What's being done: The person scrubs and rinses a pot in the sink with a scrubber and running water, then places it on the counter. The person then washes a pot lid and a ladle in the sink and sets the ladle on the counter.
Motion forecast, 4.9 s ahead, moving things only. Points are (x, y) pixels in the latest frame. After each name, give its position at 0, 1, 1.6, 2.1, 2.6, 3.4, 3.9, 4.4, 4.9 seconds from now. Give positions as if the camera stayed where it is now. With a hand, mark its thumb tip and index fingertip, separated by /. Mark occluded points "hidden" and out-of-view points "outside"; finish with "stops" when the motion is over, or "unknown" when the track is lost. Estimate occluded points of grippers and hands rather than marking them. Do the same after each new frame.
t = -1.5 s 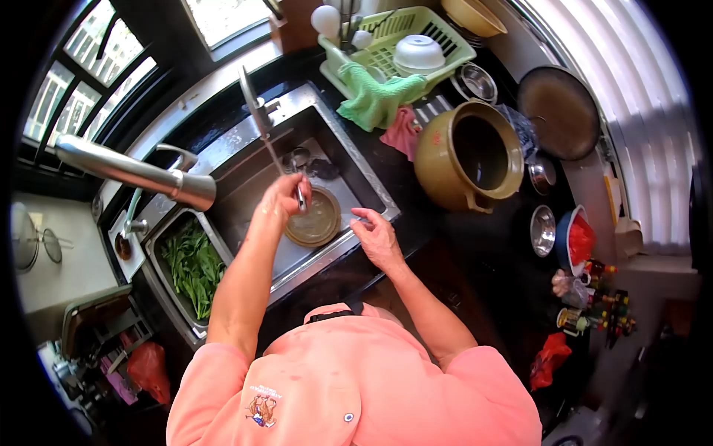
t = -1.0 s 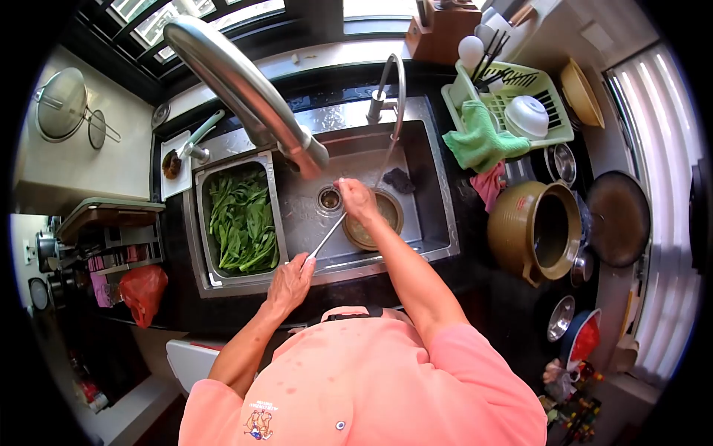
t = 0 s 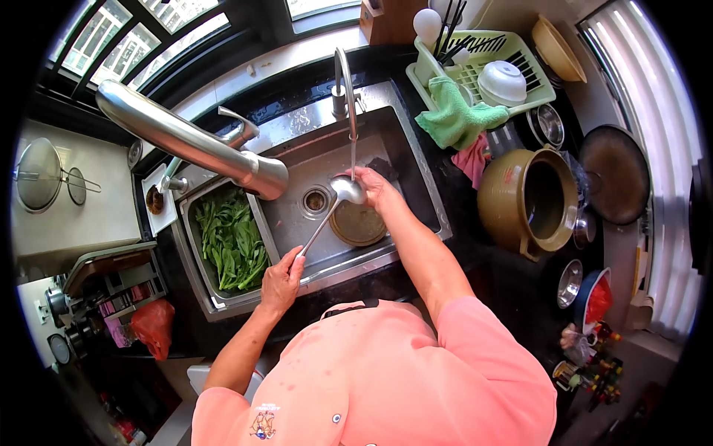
stainless steel ladle: (329, 215) (357, 170) (357, 156) (346, 185) (310, 208) (307, 223) (305, 226) (303, 233) (305, 232)
left hand: (304, 260)/(300, 250) (357, 165)/(351, 170) (342, 147)/(353, 141) (340, 183)/(337, 186) (301, 217)/(310, 222) (298, 236)/(304, 241) (297, 238)/(305, 243) (296, 244)/(304, 248) (299, 245)/(303, 250)
right hand: (346, 169)/(339, 173) (386, 207)/(380, 202) (415, 237)/(411, 233) (403, 238)/(402, 231) (410, 257)/(411, 245) (402, 376)/(398, 367) (392, 378)/(392, 370) (382, 318)/(384, 314) (412, 245)/(409, 245)

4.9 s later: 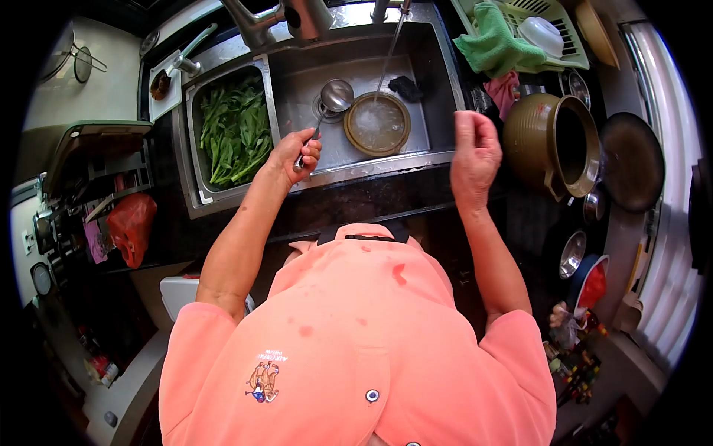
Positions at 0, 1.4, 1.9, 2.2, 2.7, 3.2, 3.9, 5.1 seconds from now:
stainless steel ladle: (322, 116) (326, 120) (327, 120) (338, 115) (391, 66) (373, 97) (354, 107) (399, 82)
left hand: (313, 129)/(315, 135) (314, 132)/(321, 138) (317, 132)/(322, 139) (328, 124)/(330, 132) (401, 53)/(398, 56) (347, 127)/(341, 137) (331, 139)/(321, 127) (373, 54)/(385, 61)
right hand: (454, 118)/(449, 121) (396, 184)/(396, 188) (401, 203)/(394, 187) (411, 185)/(400, 170) (437, 195)/(439, 176) (422, 124)/(424, 110) (365, 56)/(368, 60) (465, 64)/(442, 69)

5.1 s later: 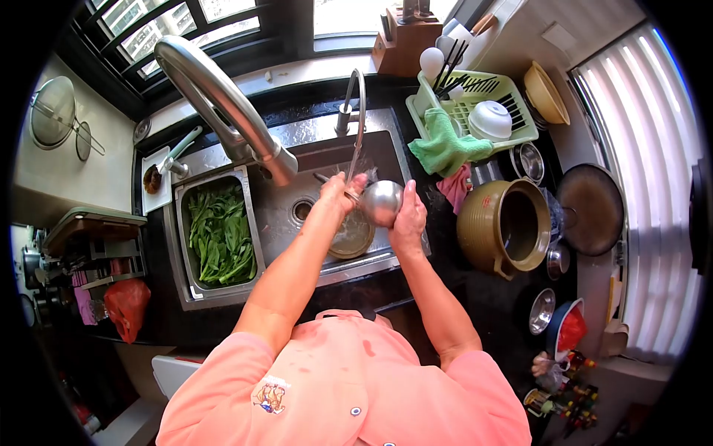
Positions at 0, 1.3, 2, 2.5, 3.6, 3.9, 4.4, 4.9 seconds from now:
stainless steel ladle: (359, 200) (348, 225) (347, 188) (350, 172) (352, 206) (348, 223) (348, 235) (418, 283)
left hand: (337, 168)/(348, 174) (301, 260)/(307, 256) (342, 186)/(348, 194) (350, 155)/(352, 159) (265, 274)/(266, 265) (263, 278)/(267, 268) (266, 289)/(273, 282) (290, 304)/(290, 294)
right hand: (412, 184)/(393, 189) (395, 189)/(393, 191) (356, 202)/(349, 200) (396, 265)/(386, 263) (370, 231)/(370, 222) (351, 227)/(346, 228) (357, 247)/(361, 245) (433, 304)/(433, 293)

